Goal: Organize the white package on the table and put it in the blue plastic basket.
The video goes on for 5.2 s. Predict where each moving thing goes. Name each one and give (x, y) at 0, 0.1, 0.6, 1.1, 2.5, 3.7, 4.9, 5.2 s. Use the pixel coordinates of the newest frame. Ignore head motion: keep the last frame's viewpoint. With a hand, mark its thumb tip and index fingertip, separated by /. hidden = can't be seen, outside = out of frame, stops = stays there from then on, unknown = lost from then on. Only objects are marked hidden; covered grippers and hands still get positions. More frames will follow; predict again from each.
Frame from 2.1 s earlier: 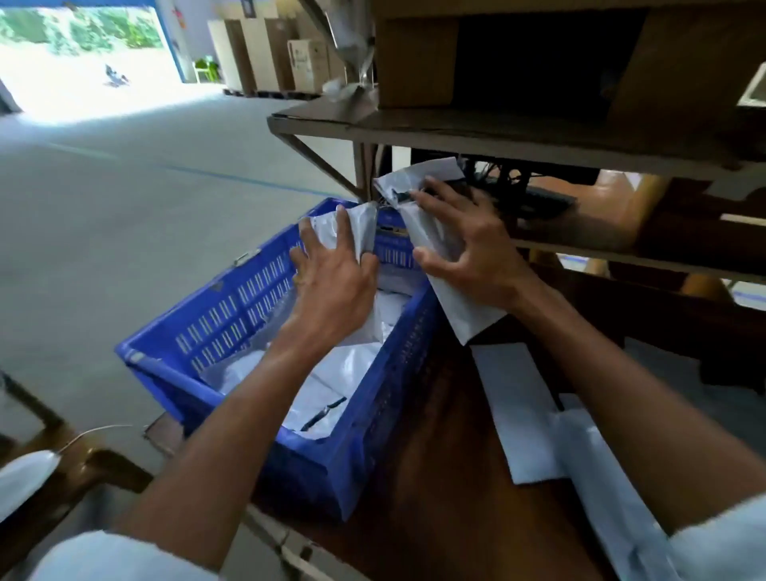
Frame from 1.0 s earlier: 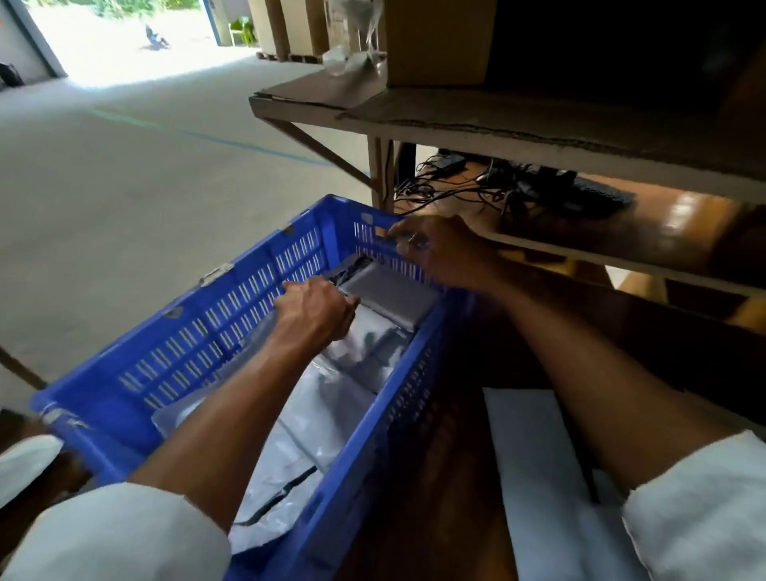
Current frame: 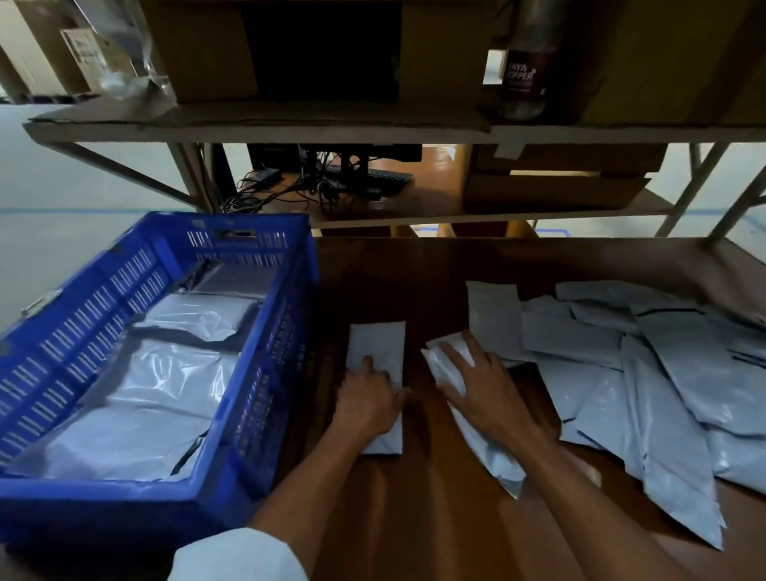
white plastic package: (376, 383) (367, 386) (355, 379) (61, 317) (133, 419) stops
white plastic package: (473, 407) (460, 403) (445, 403) (186, 270) (179, 360) stops
white plastic package: (494, 319) (494, 319) (494, 319) (494, 319) (494, 319) (438, 344) (264, 251) (168, 302)
white plastic package: hidden hidden hidden hidden hidden (489, 343) (397, 268) (276, 229)
white plastic package: hidden hidden (466, 355) (466, 355) (466, 355) (420, 413) (377, 423) (377, 423)
white plastic package: hidden hidden hidden hidden hidden (483, 417) (446, 383) (446, 383)
left hand: (407, 387)/(383, 381) (402, 397)/(372, 368) (374, 415)/(377, 407) (93, 315)/(74, 313) (408, 331)/(398, 306) (428, 388)/(406, 380) (264, 271)/(230, 234) (177, 301)/(172, 304)
right hand: (440, 379)/(443, 343) (427, 370)/(432, 333) (413, 402)/(407, 361) (146, 266)/(125, 213) (457, 316)/(445, 304) (471, 368)/(464, 340) (366, 269)/(354, 229) (240, 230)/(226, 199)

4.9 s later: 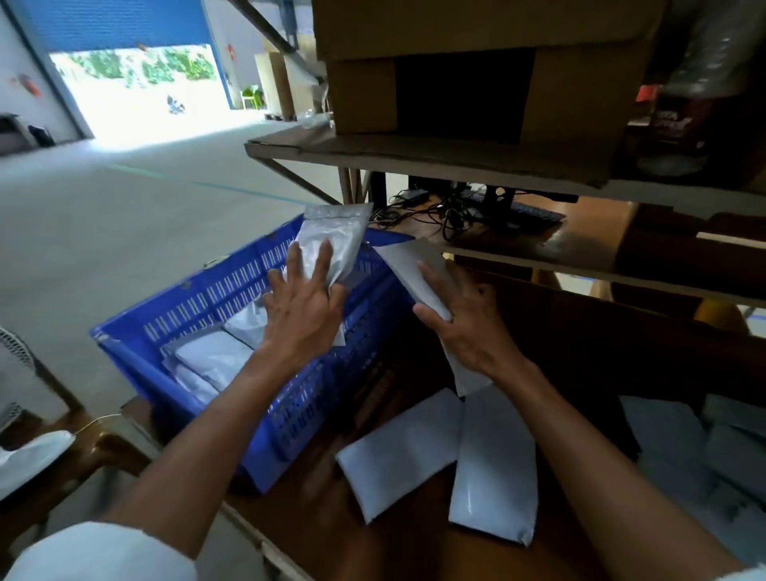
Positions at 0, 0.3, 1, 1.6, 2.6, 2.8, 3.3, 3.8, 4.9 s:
white plastic package: (326, 264) (269, 285) (307, 296) stops
white plastic package: (440, 309) (355, 248) (352, 280) (341, 275) stops
white plastic package: (401, 453) (401, 453) (401, 453) (401, 453) (401, 452) (396, 441) (224, 287) (231, 367) hidden
white plastic package: (496, 461) (496, 461) (496, 461) (496, 461) (501, 452) (494, 446) (312, 255) (272, 326) hidden
left hand: (336, 279)/(323, 244) (281, 284)/(282, 286) (309, 288)/(289, 284) (332, 282)/(316, 266) (425, 460)/(406, 406) (424, 448)/(403, 393) (259, 276)/(208, 243) (252, 348)/(210, 331) (560, 457)/(554, 420)
right hand: (419, 301)/(423, 262) (332, 242)/(334, 215) (331, 291)/(330, 276) (369, 238)/(365, 221) (467, 449)/(478, 417) (483, 458)/(482, 418) (303, 252)/(296, 227) (256, 340)/(246, 322) (634, 456)/(622, 431)

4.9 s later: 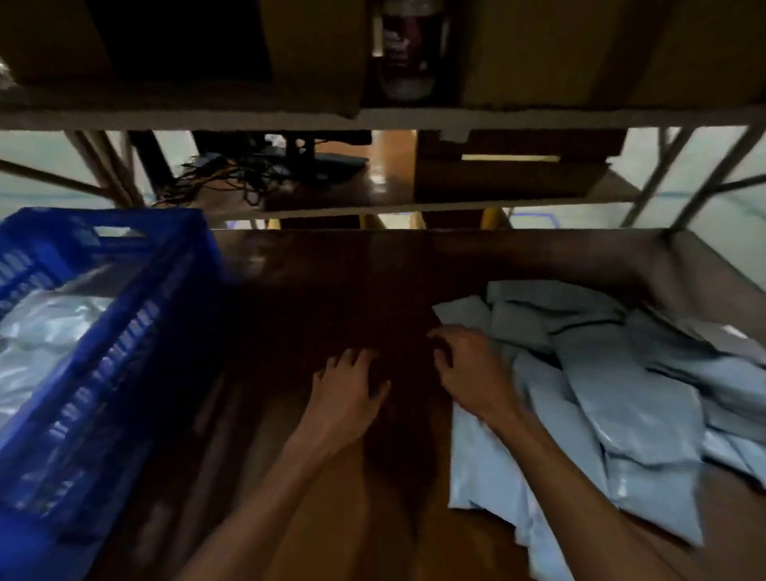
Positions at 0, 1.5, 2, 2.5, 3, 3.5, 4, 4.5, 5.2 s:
white plastic package: hidden (258, 445) (234, 436) (227, 439) (209, 429) (204, 419) outside (12, 315) (74, 324)
white plastic package: hidden (366, 412) (365, 404) (350, 411) (323, 378) (321, 404) (172, 274) (67, 265) (106, 281)
white plastic package: hidden (227, 441) hidden hidden hidden hidden (221, 425) stops
white plastic package: hidden (320, 420) (321, 421) (318, 425) (332, 428) (335, 447) (338, 400) stops
left hand: (390, 380)/(379, 350) (236, 416)/(231, 386) (285, 432)/(248, 390) (282, 428)/(252, 397) (226, 408)/(196, 370) (232, 430)/(196, 388) (30, 274)/outside (38, 291)/outside (104, 311)/(35, 317)
right hand: (441, 353)/(430, 337) (325, 399)/(329, 363) (325, 395)/(333, 358) (312, 403)/(308, 368) (293, 365)/(294, 328) (285, 395)/(279, 360) (141, 250)/(130, 207) (49, 284)/(38, 267) (126, 302)/(115, 293)

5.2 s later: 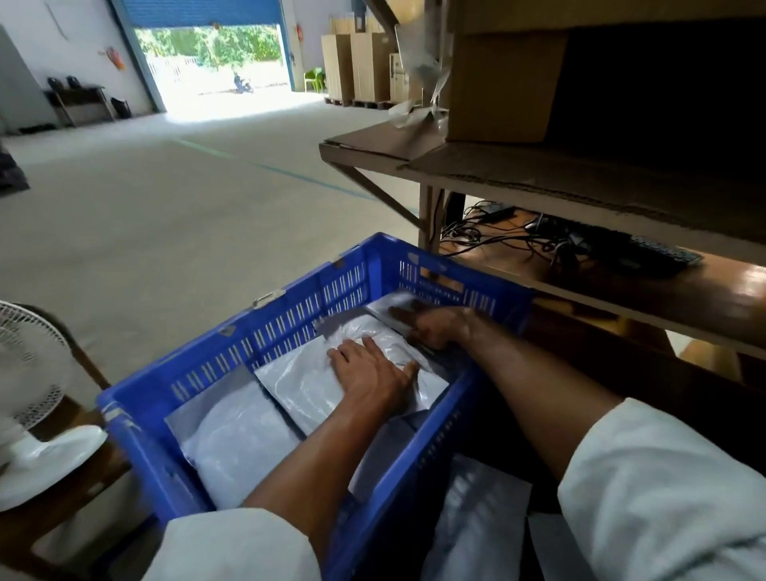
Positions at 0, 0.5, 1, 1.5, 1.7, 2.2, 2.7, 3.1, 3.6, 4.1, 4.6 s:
white plastic package: (481, 521) (481, 521) (466, 562) (472, 566) (485, 562) (291, 368) (278, 437) (279, 450) (244, 429) stops
white plastic package: (557, 551) (557, 551) outside outside outside (416, 311) (340, 396) (333, 399) (330, 409) stops
left hand: (415, 359)/(362, 334) (542, 442)/(530, 383) outside/(478, 514) outside/(506, 527) outside/(512, 514) (297, 377)/(259, 314) (290, 416)/(234, 392) (306, 437)/(254, 396) (527, 487)/(506, 421) outside outside/(571, 567)
right hand: (422, 346)/(412, 329) (560, 429)/(544, 406) outside outside outside (410, 328)/(401, 276) (310, 419)/(299, 385) (330, 436)/(304, 403) (556, 433)/(536, 410) outside outside/(747, 576)

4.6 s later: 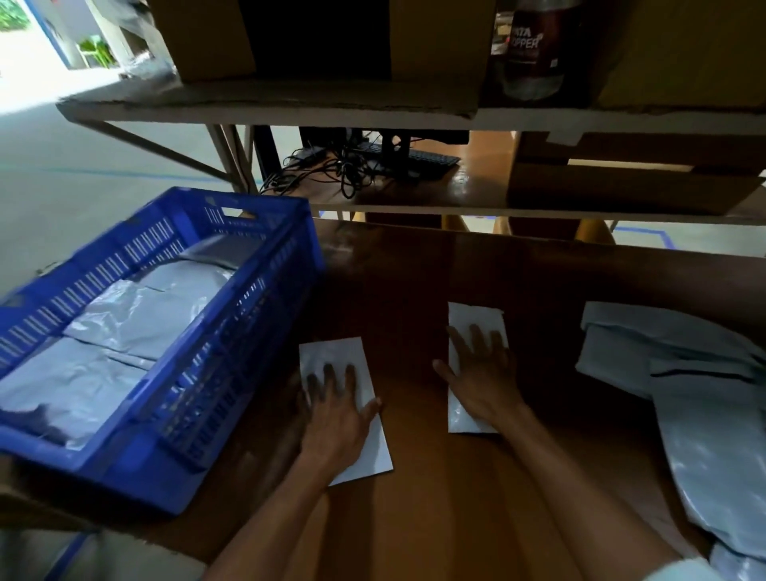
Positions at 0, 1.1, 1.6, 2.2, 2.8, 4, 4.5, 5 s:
white plastic package: (343, 407) (228, 229) (155, 252) (194, 285) (176, 282) stops
white plastic package: (478, 365) (344, 257) (197, 217) (231, 248) (223, 244) stops
white package with black stripe: (712, 443) (712, 443) (712, 443) (712, 443) (712, 443) (687, 466) (391, 444) (367, 438)
white package with black stripe: hidden hidden hidden hidden hidden outside (464, 499) (450, 482)
white plastic package: (622, 362) (622, 362) (622, 362) (622, 362) (622, 362) (628, 361) (389, 347) (358, 348)
crumpled white package: (664, 326) (664, 326) (664, 326) (664, 326) (664, 326) (664, 326) (511, 295) (508, 288)
white package with black stripe: hidden hidden hidden hidden hidden outside (505, 335) (474, 317)
white plastic package: hidden hidden hidden hidden hidden outside (519, 401) (510, 402)
white plastic package: hidden hidden hidden hidden hidden hidden outside (717, 469)
left hand: (384, 417)/(361, 366) (256, 236)/(236, 195) (168, 249)/(151, 240) (190, 275)/(162, 292) (353, 260)/(344, 239) (722, 483)/(707, 402) (436, 446)/(431, 380) (439, 405)/(428, 357)
right hand: (437, 361)/(453, 326) (339, 250)/(330, 212) (193, 208)/(174, 196) (227, 271)/(211, 246) (404, 267)/(398, 264) outside (478, 395)/(494, 365) (729, 414)/(764, 390)

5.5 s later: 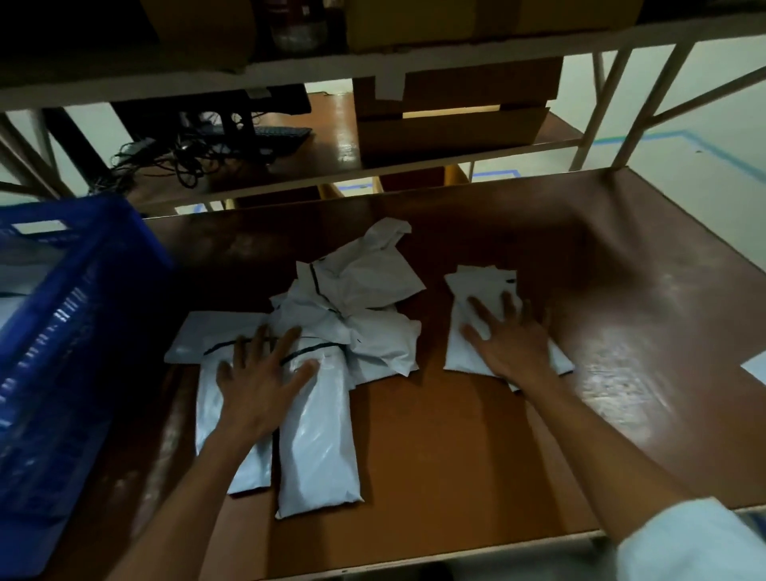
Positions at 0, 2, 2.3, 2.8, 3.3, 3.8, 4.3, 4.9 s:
white package with black stripe: (233, 413) outside outside outside outside outside stops
white package with black stripe: (316, 425) outside outside outside outside outside stops
white plastic package: (215, 335) (215, 335) (215, 335) (215, 335) (215, 335) (215, 335) (232, 348) (179, 414)
white plastic package: (509, 326) (293, 330) stops
white plastic package: (473, 341) hidden hidden hidden hidden hidden (385, 373) (385, 373)
white plastic package: hidden (299, 376) (299, 376) (299, 376) (299, 376) (299, 376) (294, 380) (279, 384)
left hand: (311, 364)/(293, 325) outside outside outside outside (177, 344)/(170, 313) (219, 351)/(202, 329) (211, 416)/(176, 379)
right hand: (464, 326)/(474, 298) outside outside outside outside (214, 293)/(191, 284) (259, 378)/(257, 347) (224, 390)/(232, 345)

